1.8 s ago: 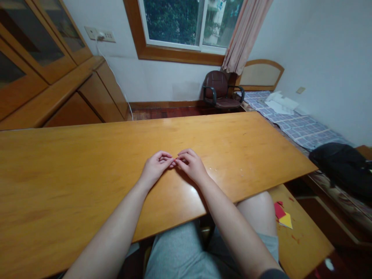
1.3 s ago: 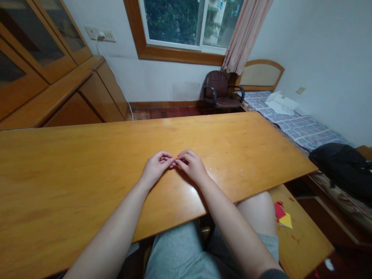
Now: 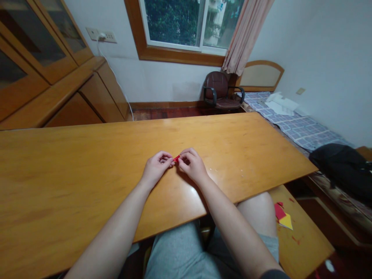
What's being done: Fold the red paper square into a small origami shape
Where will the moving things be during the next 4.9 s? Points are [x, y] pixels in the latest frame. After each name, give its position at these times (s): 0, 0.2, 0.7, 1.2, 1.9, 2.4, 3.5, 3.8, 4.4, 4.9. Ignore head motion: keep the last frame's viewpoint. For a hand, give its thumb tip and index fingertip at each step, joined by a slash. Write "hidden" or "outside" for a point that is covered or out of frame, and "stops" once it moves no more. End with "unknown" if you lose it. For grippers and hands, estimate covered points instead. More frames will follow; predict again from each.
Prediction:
left hand: [175, 159]/[171, 159] [173, 158]/[170, 158] [170, 156]/[169, 156] [172, 159]/[173, 158] [171, 161]/[177, 159] [170, 160]/[176, 158] [172, 161]/[175, 159] [172, 162]/[177, 160] stops

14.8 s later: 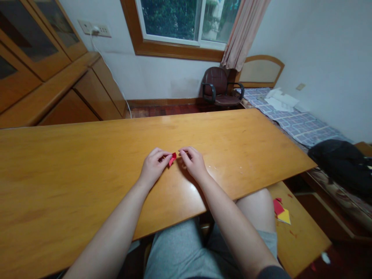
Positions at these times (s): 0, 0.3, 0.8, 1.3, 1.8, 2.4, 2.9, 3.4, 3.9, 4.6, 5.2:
right hand: [182, 152]/[179, 153] [179, 154]/[176, 155] [174, 159]/[174, 153] [176, 160]/[174, 153] [175, 162]/[175, 153] [177, 159]/[175, 155] [176, 158]/[174, 157] [175, 160]/[174, 158] [174, 161]/[174, 159] [176, 157]/[173, 160] [176, 157]/[174, 159]

